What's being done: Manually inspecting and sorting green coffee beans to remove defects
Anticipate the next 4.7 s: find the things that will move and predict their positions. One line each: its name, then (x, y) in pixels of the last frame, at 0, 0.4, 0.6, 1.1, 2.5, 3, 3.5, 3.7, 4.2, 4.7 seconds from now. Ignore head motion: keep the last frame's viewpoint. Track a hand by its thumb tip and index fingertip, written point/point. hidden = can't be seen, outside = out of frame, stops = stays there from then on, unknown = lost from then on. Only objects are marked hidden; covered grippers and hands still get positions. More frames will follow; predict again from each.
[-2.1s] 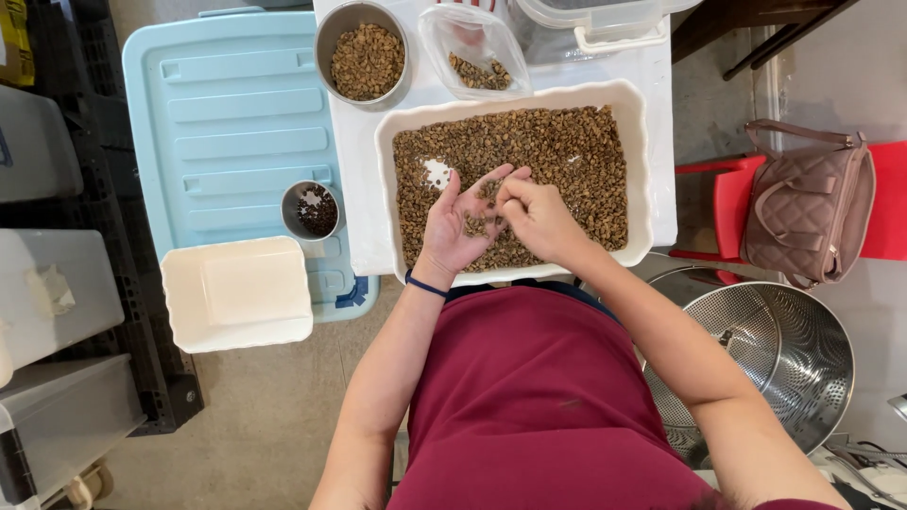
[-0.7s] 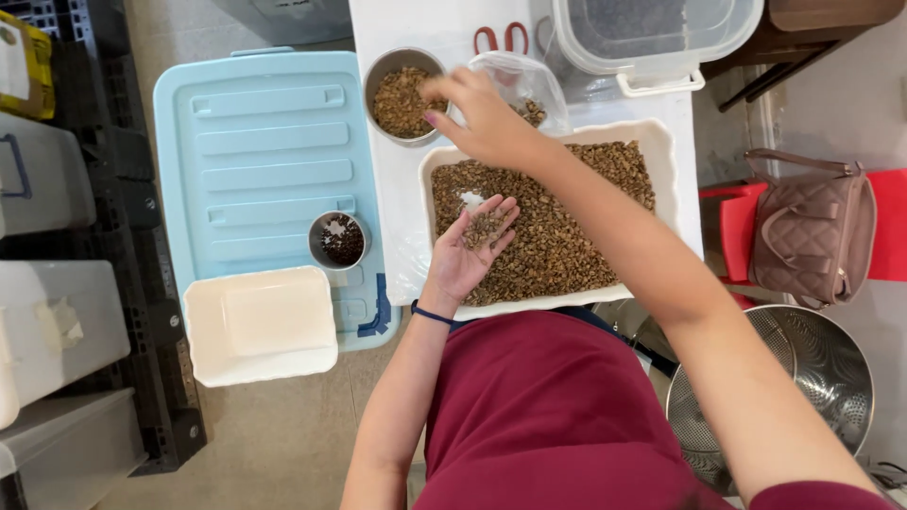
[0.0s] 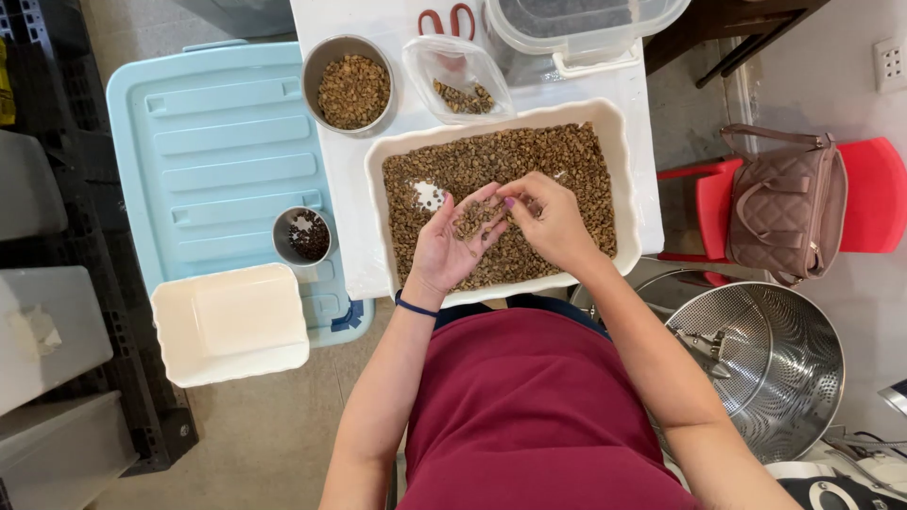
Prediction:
handful of green coffee beans: (475, 217) (484, 219) (493, 217) (498, 224) (501, 226) (498, 230) (501, 228) (500, 230) (495, 228) (491, 222)
left hand: (447, 195)/(493, 187) (454, 192)/(504, 182) (460, 194)/(511, 181) (472, 196)/(517, 189) (465, 194)/(520, 190) (468, 192)/(520, 188) (466, 194)/(520, 191) (468, 193)/(523, 191) (458, 193)/(517, 188) (459, 192)/(516, 182)
right hand: (508, 198)/(498, 193) (515, 214)/(508, 209) (518, 223)/(510, 218) (516, 216)/(518, 217) (524, 207)/(509, 208) (505, 217)/(503, 217) (518, 210)/(502, 202) (507, 210)/(496, 212) (534, 210)/(515, 222) (499, 234)/(486, 229)

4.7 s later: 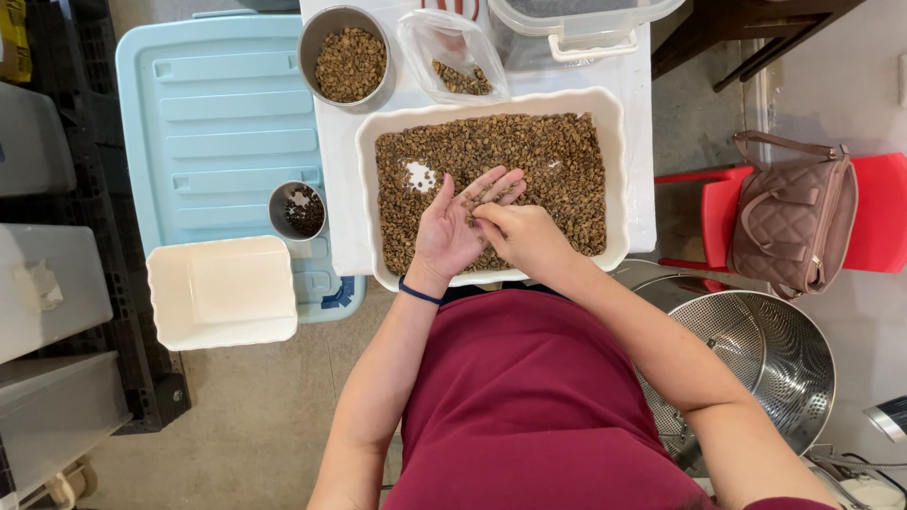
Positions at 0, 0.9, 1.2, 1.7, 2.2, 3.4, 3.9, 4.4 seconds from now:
handful of green coffee beans: (476, 207) (476, 208) (474, 208) (477, 207) (476, 207) (472, 222) (463, 216) (440, 215)
left hand: (446, 174)/(504, 168) (448, 172)/(504, 166) (446, 176)/(499, 170) (441, 169)/(501, 163) (447, 172)/(503, 168) (454, 172)/(506, 172) (436, 182)/(482, 178) (406, 183)/(456, 172)
right hand: (484, 220)/(471, 214) (482, 215)/(469, 207) (478, 215)/(470, 210) (512, 181)/(516, 192) (492, 211)/(483, 205) (482, 207)/(468, 197) (489, 187)/(480, 195) (478, 177)/(467, 187)

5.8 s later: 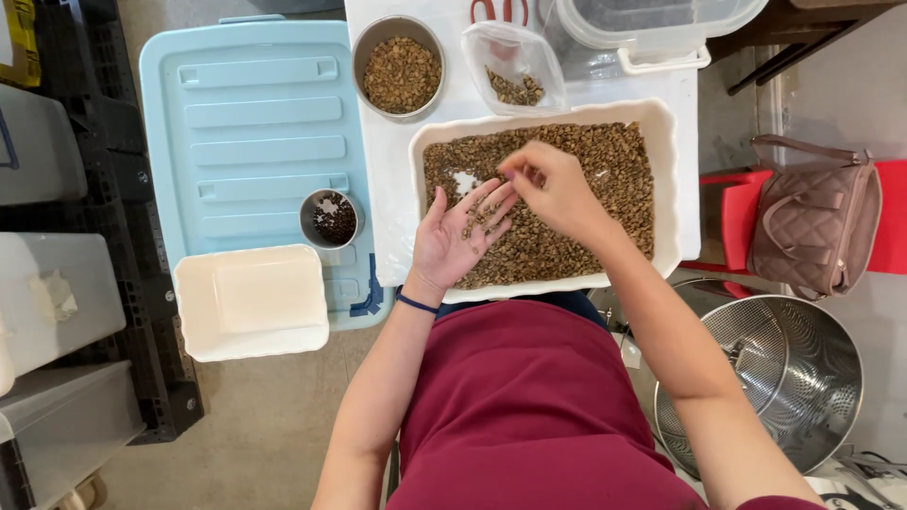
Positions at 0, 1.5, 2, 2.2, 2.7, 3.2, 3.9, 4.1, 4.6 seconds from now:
handful of green coffee beans: (478, 218) (537, 220) (538, 217) (539, 220) (532, 225) (523, 224) (516, 221) (512, 218) (522, 210)
left hand: (436, 184)/(499, 179) (493, 193)/(553, 183) (495, 195)/(554, 182) (496, 196)/(554, 185) (488, 197)/(549, 185) (485, 201)/(542, 189) (470, 198)/(531, 184) (465, 194)/(527, 175) (471, 191)/(536, 172)
right hand: (513, 176)/(500, 173) (568, 196)/(562, 202) (550, 239)/(534, 235) (543, 237)/(530, 237) (561, 234)/(549, 246) (525, 246)/(526, 239) (521, 259)/(514, 256) (548, 236)/(544, 254) (517, 249)/(512, 247)

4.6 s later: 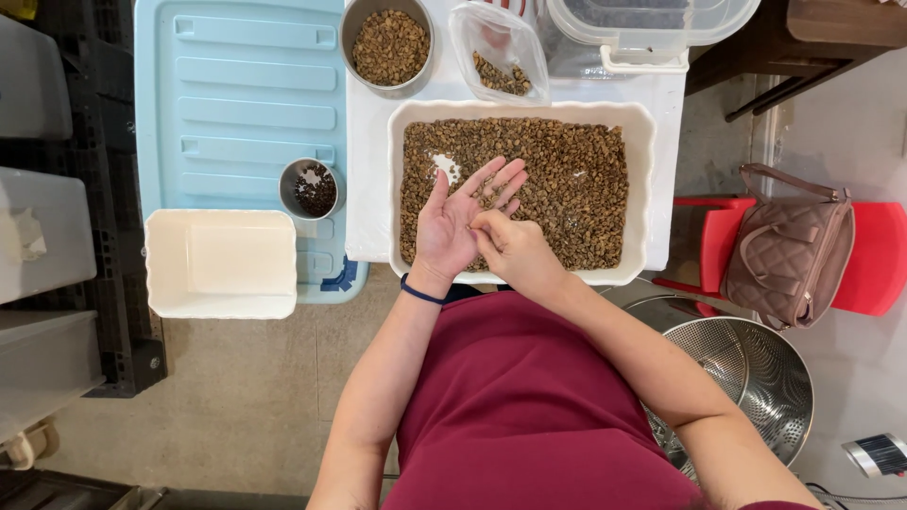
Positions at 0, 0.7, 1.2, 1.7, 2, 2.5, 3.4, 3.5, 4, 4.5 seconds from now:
handful of green coffee beans: (486, 194) (493, 191) (494, 193) (489, 191) (488, 192) (489, 191) (491, 184) (490, 187) (462, 207) (446, 200)
left hand: (437, 168)/(505, 159) (445, 161)/(512, 153) (448, 162)/(514, 156) (443, 158)/(508, 150) (444, 159)/(508, 153) (449, 160)/(508, 157) (449, 159)/(507, 154) (449, 163)/(505, 157) (450, 186)/(479, 181) (417, 178)/(463, 167)
right hand: (477, 234)/(472, 231) (495, 220)/(484, 219) (483, 229)/(482, 222) (528, 223)/(521, 224) (508, 203)/(495, 197) (506, 190)/(506, 198) (496, 209)/(489, 204) (493, 211)/(491, 207) (446, 123)/(444, 138) (401, 45)/(402, 58)

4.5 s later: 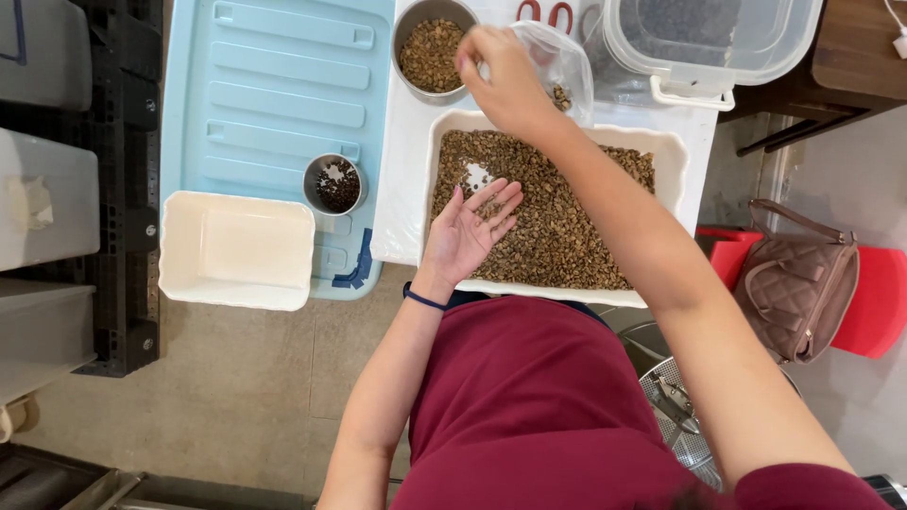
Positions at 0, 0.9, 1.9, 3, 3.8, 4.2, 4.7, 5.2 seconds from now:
handful of green coffee beans: (486, 211) (526, 216) (528, 236) (529, 224) (536, 217) (537, 212) (544, 206) (539, 213)
left hand: (460, 186)/(506, 180) (488, 186)/(545, 185) (503, 198)/(554, 209) (503, 192)/(558, 195) (500, 185)/(558, 190) (497, 182)/(555, 184) stops
right hand: (465, 58)/(463, 70) (560, 206)/(549, 198) (538, 223)/(544, 223) (530, 230)/(529, 223) (562, 219)/(550, 214) (559, 224)/(549, 219) (535, 227)/(530, 219) (572, 220)/(571, 229)

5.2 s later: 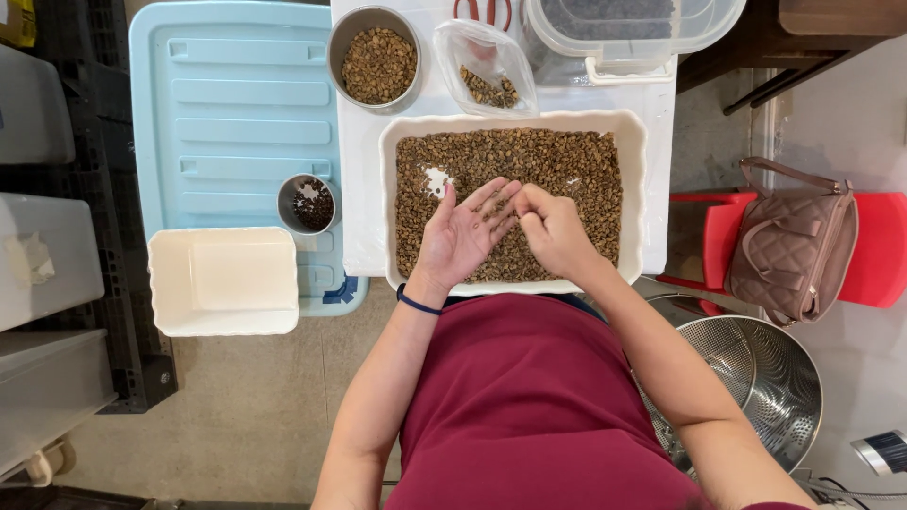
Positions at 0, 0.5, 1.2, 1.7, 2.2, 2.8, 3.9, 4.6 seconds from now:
left hand: (447, 184)/(505, 178) (437, 182)/(498, 176) (437, 185)/(497, 177) (438, 189)/(491, 183) (446, 191)/(471, 188) (462, 203)/(459, 179) (476, 172)/(490, 174) (471, 201)/(473, 180)
right hand: (525, 214)/(525, 224) (533, 221)/(522, 205) (507, 220)/(497, 206) (491, 230)/(486, 228) (463, 193)/(455, 191) (381, 166)/(374, 145) (487, 148)/(483, 148) outside

